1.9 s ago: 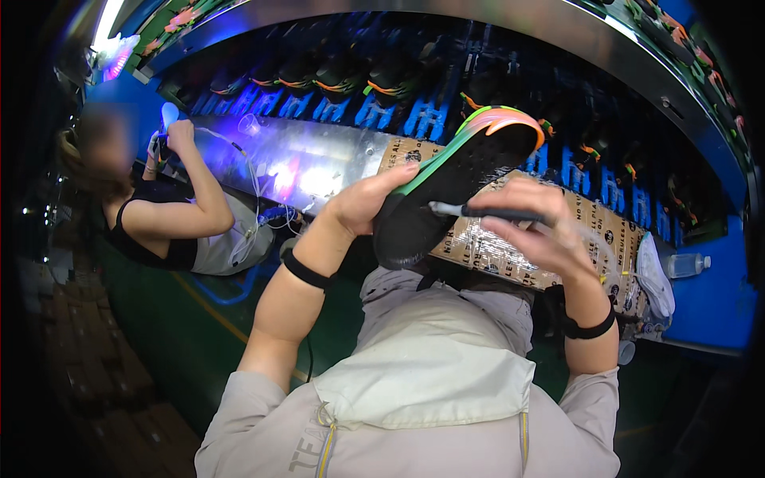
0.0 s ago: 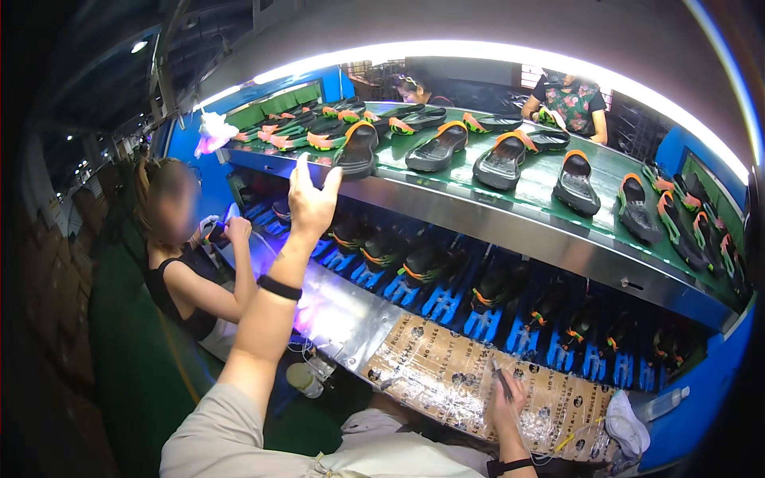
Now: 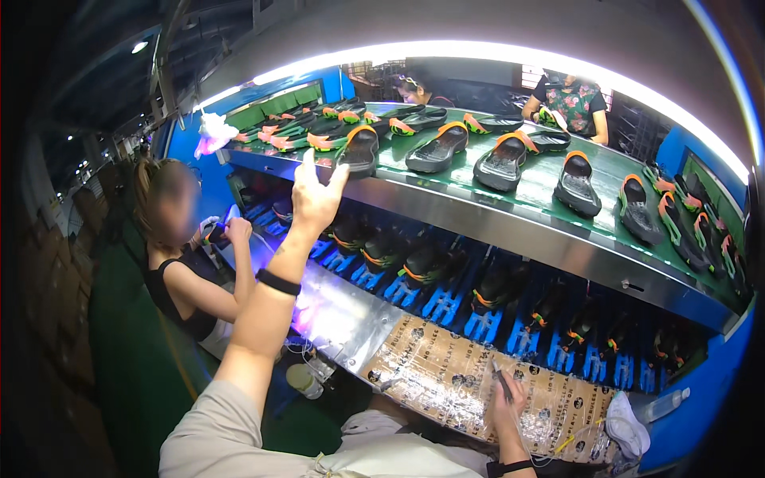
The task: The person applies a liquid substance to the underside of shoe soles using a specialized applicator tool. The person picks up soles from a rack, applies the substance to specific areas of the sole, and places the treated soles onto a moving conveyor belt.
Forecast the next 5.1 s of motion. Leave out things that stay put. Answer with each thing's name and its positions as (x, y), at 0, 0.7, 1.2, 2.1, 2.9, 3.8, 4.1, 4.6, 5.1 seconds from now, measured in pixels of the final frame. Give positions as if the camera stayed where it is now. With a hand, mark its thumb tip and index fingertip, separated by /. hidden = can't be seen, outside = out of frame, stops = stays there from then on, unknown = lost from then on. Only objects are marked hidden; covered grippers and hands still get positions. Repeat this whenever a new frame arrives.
black brush applicator with tube: (503, 384) (501, 386) (501, 385) (512, 379) (448, 361) (430, 398) (431, 351) (411, 377) (380, 396)
black sole with orange heel: (359, 151) (383, 135) (377, 138) (377, 138) hidden hidden hidden hidden hidden
black sole with orange heel: hidden hidden (328, 138) (378, 276) (416, 380) (407, 365) (414, 376) (394, 362) (367, 331)
left hand: (344, 171)/(312, 152) (372, 148)/(363, 135) (313, 148)/(322, 134) (376, 283)/(380, 280) (382, 348)/(428, 353) (377, 337)/(421, 339) (380, 342)/(424, 343) (362, 331)/(403, 329) (340, 306)/(392, 316)
right hand: (499, 385)/(505, 373) (497, 388)/(502, 376) (496, 387)/(500, 376) (505, 379)/(508, 369) (439, 362)/(439, 351) (425, 399)/(422, 387) (422, 359)/(424, 342) (400, 385)/(397, 370) (378, 398)/(372, 382)

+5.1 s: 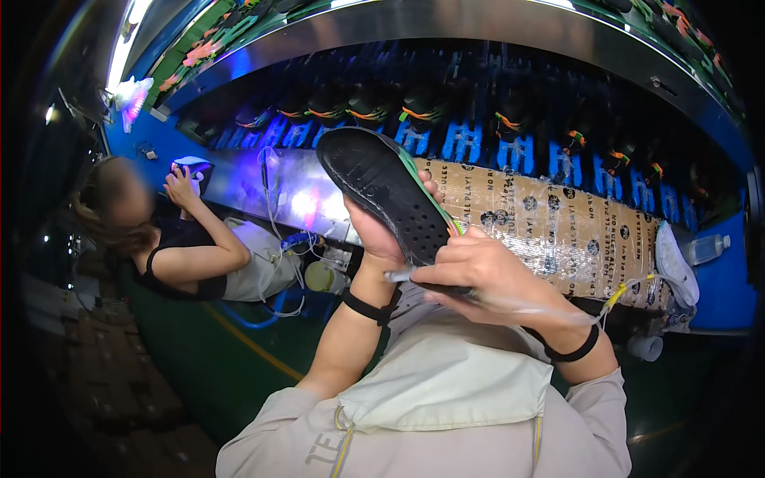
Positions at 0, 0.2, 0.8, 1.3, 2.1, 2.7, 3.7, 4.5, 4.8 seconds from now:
black brush applicator with tube: (436, 281) (437, 255) (447, 251) (459, 229) (513, 209) (473, 184) (423, 211) (413, 225) (406, 251)
black sole with orange heel: (388, 198) (374, 187) (397, 137) (478, 169) (377, 181) (435, 229) (414, 219) (405, 195) (389, 187)
left hand: (343, 180)/(412, 167) (332, 173)/(403, 154) (325, 110)/(417, 91) (491, 106)/(498, 159) (313, 166)/(363, 146) (410, 232)/(451, 225) (386, 219)/(428, 199) (371, 212)/(414, 191) (359, 206)/(402, 185)
right hand: (434, 284)/(420, 267) (437, 276)/(426, 256) (450, 268)/(432, 248) (465, 254)/(443, 232) (507, 215)/(502, 198) (459, 184)/(459, 179) (409, 204)/(401, 184) (406, 232)/(397, 217) (407, 250)/(393, 235)

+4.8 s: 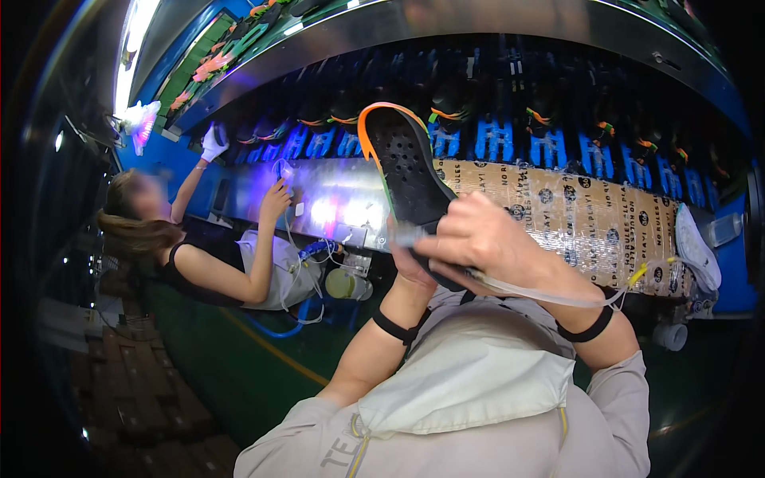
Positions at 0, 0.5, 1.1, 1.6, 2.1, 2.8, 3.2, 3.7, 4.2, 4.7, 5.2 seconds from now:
black brush applicator with tube: (440, 256) (442, 250) (454, 253) (465, 262) (470, 278) (475, 200) (464, 209) (509, 202) (536, 220) (536, 220) (549, 200)
black sole with orange heel: (415, 189) (378, 171) (352, 146) (440, 152) (459, 177) (439, 211) (425, 208) (361, 197) (340, 195) stops
black sole with orange heel: hidden hidden hidden hidden hidden hidden hidden (259, 34) (259, 34) (248, 55) (266, 88)
left hand: (384, 211)/(428, 186) (346, 197)/(422, 169) (314, 178)/(414, 141) (392, 141)/(443, 139) (437, 146)/(467, 161) (411, 200)/(455, 199) (396, 204)/(440, 199) (342, 182)/(352, 186) (249, 49)/(242, 31) (228, 45)/(222, 58) (269, 96)/(274, 88)
right hand: (441, 254)/(426, 239) (446, 271)/(426, 249) (457, 283)/(437, 261) (473, 291)/(449, 269) (476, 295)/(447, 279) (476, 210)/(465, 190) (462, 228)/(451, 207) (507, 212)/(503, 194) (530, 222)/(530, 204) (530, 223)/(530, 205) (542, 205)/(541, 192)

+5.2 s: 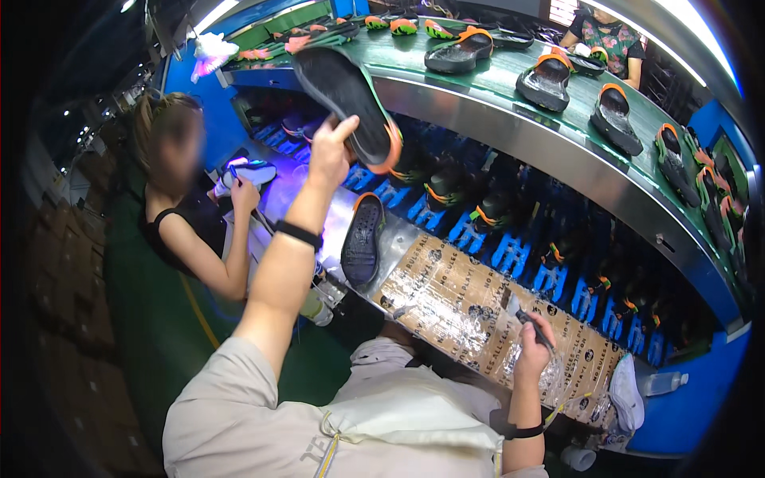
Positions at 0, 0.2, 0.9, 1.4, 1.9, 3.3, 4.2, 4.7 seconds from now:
black brush applicator with tube: (532, 324) (535, 326) (478, 299) (458, 302) (455, 291) (425, 317) (444, 308) (437, 317)
black sole with orange heel: (349, 105) (403, 230) (447, 317) (446, 317) (438, 319) (380, 231) (494, 255) (472, 255)
left hand: (353, 119)/(358, 112) (395, 216)/(409, 210) (413, 276)/(461, 287) (413, 275)/(457, 278) (405, 274)/(450, 276) (342, 204)/(416, 211) (489, 207)/(492, 250) (487, 215)/(479, 247)
right hand: (525, 326)/(528, 315) (529, 324)/(529, 312) (467, 299)/(467, 287) (450, 305)/(453, 291) (443, 301)/(446, 282) (409, 336)/(407, 318) (433, 322)/(422, 301) (429, 329)/(419, 311)

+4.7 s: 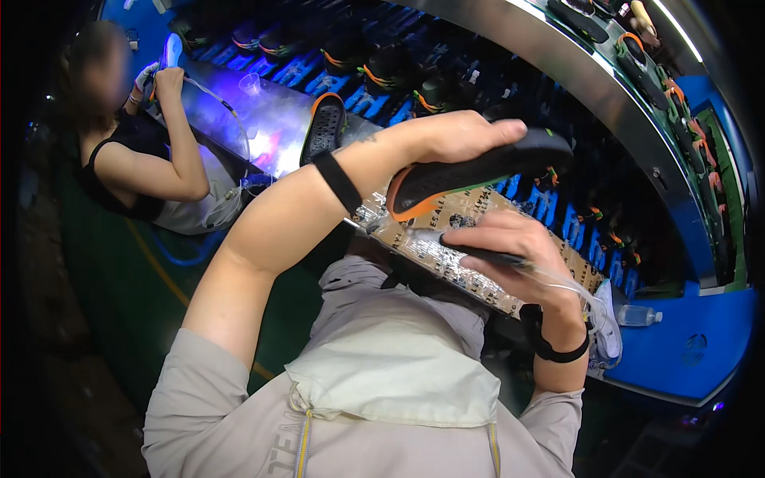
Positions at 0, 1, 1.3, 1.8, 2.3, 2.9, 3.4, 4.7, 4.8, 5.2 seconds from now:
black brush applicator with tube: (476, 249) (481, 200) (453, 204) (469, 186) (443, 215) (427, 235) (427, 263) (450, 268) (455, 258) (458, 256)
black sole with orange heel: (480, 171) (416, 220) (424, 221) (422, 219) (412, 196) (403, 171) (402, 151) (453, 130) (461, 136) (487, 178)
left hand: (524, 128)/(495, 162) (394, 202)/(433, 209) (395, 203)/(434, 206) (390, 200)/(432, 197) (376, 183)/(423, 179) (370, 165)/(423, 164) (364, 141)/(425, 140) (409, 95)/(473, 120) (428, 100)/(476, 125) (480, 141)/(497, 159)
right hand: (464, 263)/(453, 242) (471, 193)/(469, 187) (443, 205)/(449, 193) (456, 191)/(462, 173) (428, 212)/(433, 191) (419, 235)/(417, 212) (417, 271)/(412, 249) (440, 277)/(437, 252) (443, 276)/(440, 251) (448, 275)/(440, 253)

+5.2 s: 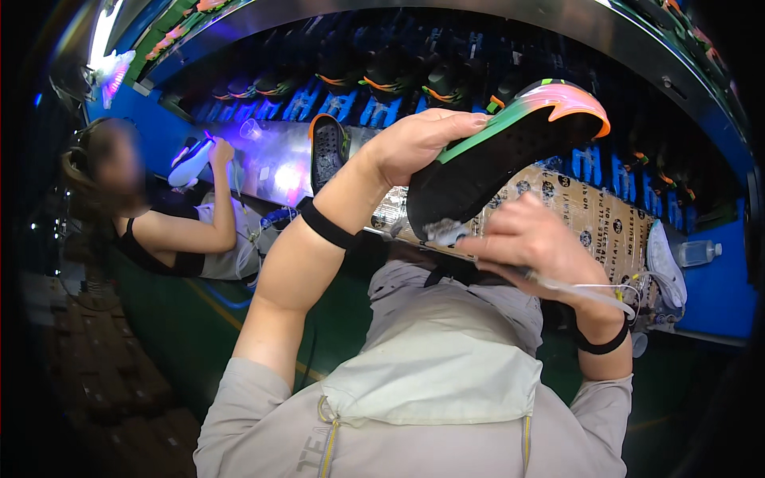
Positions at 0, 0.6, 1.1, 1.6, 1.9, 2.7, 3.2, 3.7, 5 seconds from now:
black brush applicator with tube: (488, 252) (517, 204) (477, 251) (525, 197) (525, 202) (529, 204) (522, 204) (523, 207) (540, 192)
black sole with orange heel: (502, 155) (479, 186) (453, 184) (440, 171) (434, 171) outside outside stops
black sole with orange heel: hidden hidden hidden hidden hidden outside outside outside (326, 93)
left hand: (478, 119)/(505, 132) (457, 148)/(487, 159) (428, 159)/(471, 170) (412, 157)/(445, 155) (403, 158)/(436, 156) (237, 9)/outside outside outside (323, 95)/(339, 90)
right hand: (483, 274)/(467, 254) (510, 216)/(506, 196) (468, 255)/(453, 234) (513, 199)/(508, 191) (511, 202)/(509, 193) (525, 204)/(526, 191) (516, 205)/(520, 191) (517, 209)/(520, 194) (531, 191)/(531, 182)

